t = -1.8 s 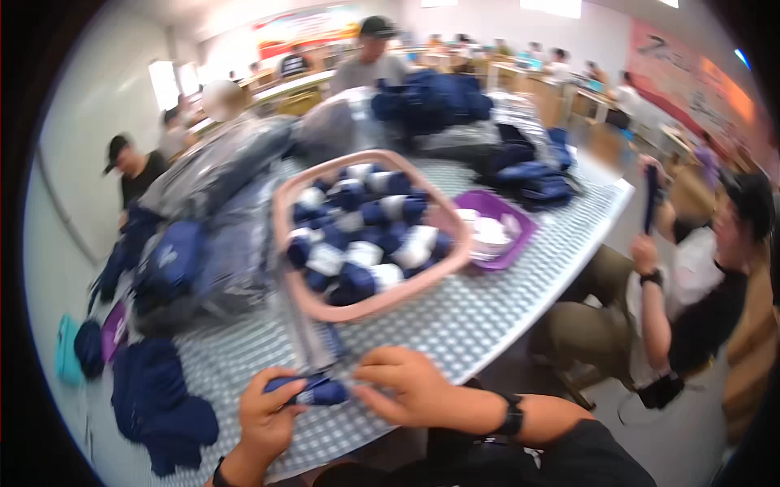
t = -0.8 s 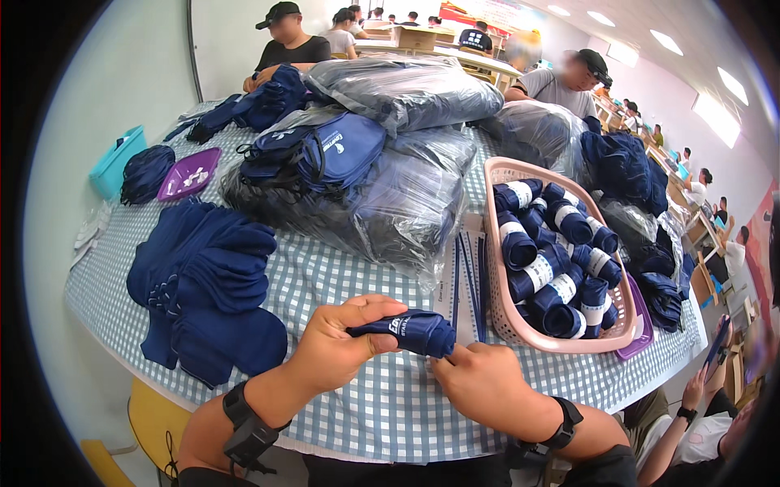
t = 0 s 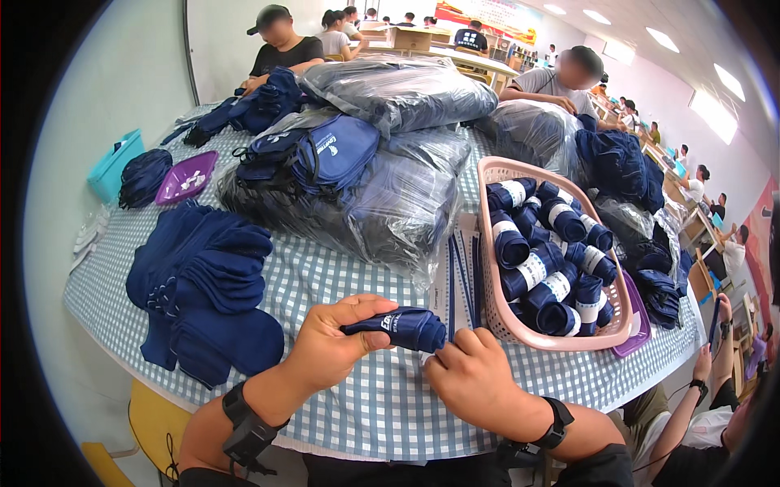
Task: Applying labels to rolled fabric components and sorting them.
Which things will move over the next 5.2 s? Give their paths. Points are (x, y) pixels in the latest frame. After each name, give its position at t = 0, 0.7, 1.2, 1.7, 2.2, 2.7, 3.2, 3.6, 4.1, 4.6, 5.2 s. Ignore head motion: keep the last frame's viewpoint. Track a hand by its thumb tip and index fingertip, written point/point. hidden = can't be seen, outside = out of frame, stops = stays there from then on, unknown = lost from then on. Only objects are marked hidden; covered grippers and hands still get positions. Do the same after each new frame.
rolled navy fabric piece: (401, 329) (385, 317) (394, 395) (421, 421) (421, 417) (392, 376) (360, 329) (357, 308) (348, 303) (350, 312) (358, 338)
white paper label strip: hidden (483, 377) (466, 369) (460, 357) (457, 346) (455, 335) hidden hidden hidden hidden (436, 365)
left hand: (388, 342)/(395, 309) (367, 330)/(380, 293) (363, 405)/(394, 370) (395, 433)/(427, 404) (397, 431)/(428, 400) (379, 390)/(391, 352) (348, 337)/(356, 314) (344, 321)/(349, 294) (333, 313)/(340, 296) (337, 318)/(350, 304) (364, 356)/(362, 321)
right hand: (439, 375)/(440, 370) (526, 381)/(532, 363) (499, 329)/(494, 314) (475, 306)/(478, 293) (486, 294)/(485, 285) (466, 348)/(467, 321) (382, 469)/(384, 453) (360, 434)/(364, 424) (363, 412)/(373, 402) (381, 408)/(388, 393) (440, 385)/(452, 349)

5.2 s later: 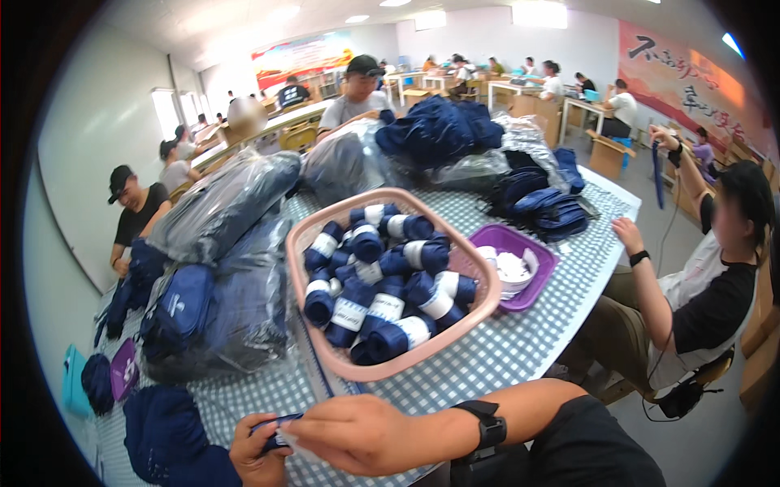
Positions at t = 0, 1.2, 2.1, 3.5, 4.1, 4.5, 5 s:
rolled navy fabric piece: (275, 432) (307, 435) (310, 439) (310, 432) (311, 431) (311, 433) (315, 437)
white paper label strip: (284, 437) (316, 441) (317, 436) (315, 430) stops
left hand: (288, 443)/(271, 419) (301, 446)/(305, 426) (318, 453)/(299, 436) (298, 443)/(291, 424) (304, 441)/(291, 418) (318, 447)/(293, 417) (329, 460)/(303, 423)
right hand: (306, 448)/(283, 422) (325, 445)/(311, 421) (331, 456)/(296, 433) (328, 445)/(295, 420) (334, 441)/(299, 416) (343, 445)/(304, 421) (344, 443)/(307, 425)

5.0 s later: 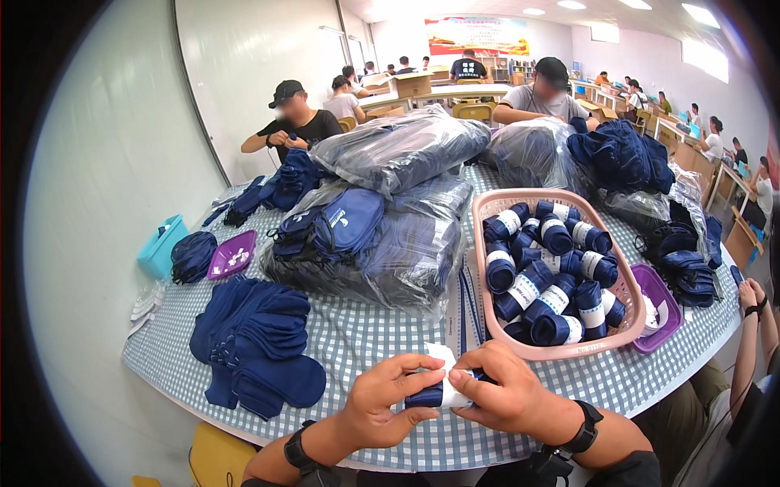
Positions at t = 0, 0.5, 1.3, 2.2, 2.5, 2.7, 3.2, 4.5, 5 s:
rolled navy fabric piece: (441, 390) (441, 393) (410, 366) (408, 364) (407, 363) (397, 371) (396, 388) (418, 415) (421, 402)
white paper label strip: (450, 380) (445, 384) hidden hidden hidden (394, 373) (391, 393) (424, 404) (425, 395)
left hand: (441, 415)/(444, 374) (451, 418)/(442, 373) (400, 379)/(393, 347) (410, 385)/(400, 354) (406, 378)/(398, 347) (408, 375)/(404, 345) (407, 398)/(400, 366) (425, 427)/(419, 394) (425, 411)/(414, 381)
right hand: (456, 405)/(445, 376) (450, 400)/(439, 386) (414, 394)/(427, 385) (410, 395)/(420, 387) (408, 387)/(418, 376) (410, 390)/(421, 370) (411, 405)/(417, 391) (424, 419)/(421, 409) (432, 417)/(423, 384)

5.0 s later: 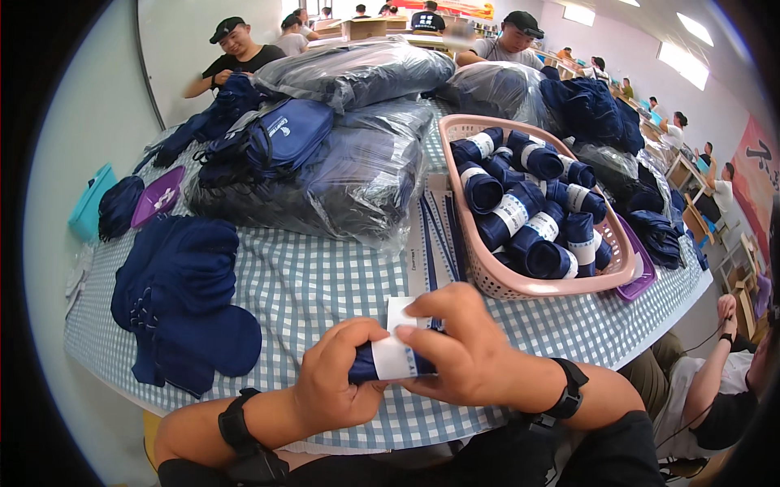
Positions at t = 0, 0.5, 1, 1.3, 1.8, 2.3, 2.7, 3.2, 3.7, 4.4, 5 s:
rolled navy fabric piece: (390, 359) (382, 342) (383, 344) (377, 342) (363, 314) (357, 309) (352, 309) (332, 311) (406, 375) (399, 361) (403, 365)
white paper label strip: (395, 349) (378, 340) (378, 343) (359, 342) (338, 307) (325, 302) (314, 304) (317, 320) (409, 344) (424, 344) (419, 356)
left hand: (394, 370)/(379, 331) (385, 360)/(364, 322) (387, 363)/(365, 324) (362, 358)/(350, 324) (328, 332)/(323, 303) (328, 326)/(313, 288) (320, 319)/(308, 283) (326, 327)/(307, 292) (368, 380)/(392, 351) (422, 381)/(392, 339) (421, 392)/(397, 329)
right hand: (405, 378)/(397, 334) (418, 379)/(444, 355) (417, 374)/(444, 361) (422, 380)/(446, 362) (403, 370)/(402, 354) (397, 359)/(403, 347) (395, 354)/(404, 347) (375, 313)/(366, 317) (409, 325)/(395, 328) (422, 350)/(413, 336) (415, 365)/(404, 353)

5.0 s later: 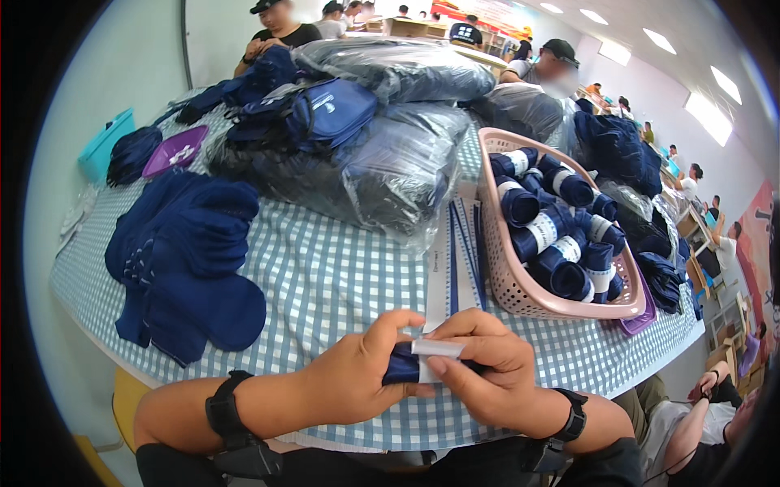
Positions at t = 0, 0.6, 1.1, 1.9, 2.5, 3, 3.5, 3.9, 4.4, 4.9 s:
rolled navy fabric piece: (417, 364) (400, 365) (405, 369) (418, 373) (414, 376) (408, 382) (420, 366) (415, 368) (415, 363) (408, 377)
white paper label strip: (435, 358) (419, 368) (423, 365) (440, 370) (433, 373) (425, 366) (429, 362) (422, 367) (419, 361) (412, 362)
left hand: (429, 394)/(413, 327) (408, 377)/(428, 367) (430, 404)/(418, 339) (441, 394)/(433, 358) (439, 416)/(415, 353) (409, 331)/(423, 360) (434, 412)/(407, 338) (434, 394)/(420, 379) (432, 401)/(412, 341) (407, 333)/(408, 333)
right hand: (431, 366)/(423, 352) (421, 387)/(419, 369) (425, 354)/(433, 343) (441, 355)/(439, 353) (431, 359)/(437, 355) (422, 368)/(425, 357) (430, 343)/(433, 340) (422, 361)/(426, 353) (419, 351)/(425, 346) (420, 348)/(422, 339)

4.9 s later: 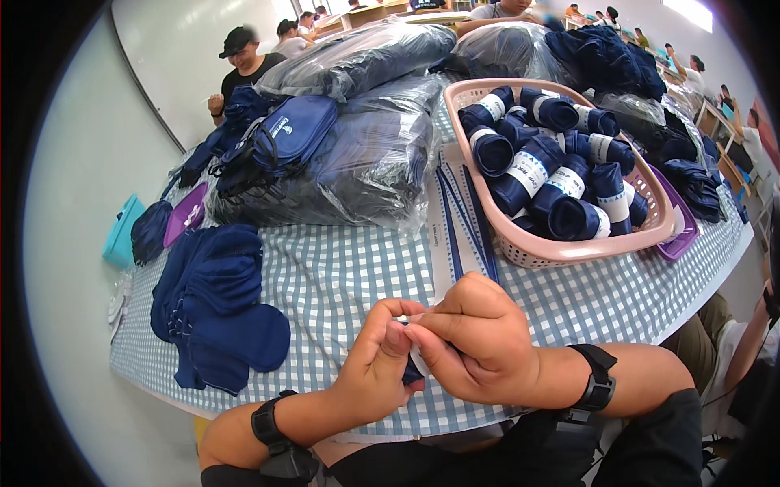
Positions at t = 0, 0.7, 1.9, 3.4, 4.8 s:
rolled navy fabric piece: (414, 363) (424, 350) (437, 363) (425, 359) (421, 331)
white paper label strip: (416, 347) (432, 345) (445, 356) (432, 355) (425, 329)
left hand: (394, 322)/(420, 317) (460, 384)/(445, 335) (460, 403)/(422, 359) (454, 391)/(417, 351) (443, 370)/(422, 326)
right hand: (416, 333)/(413, 324) (423, 332)/(426, 328) (441, 344)/(426, 325) (445, 358)/(413, 339) (444, 356)/(409, 334)

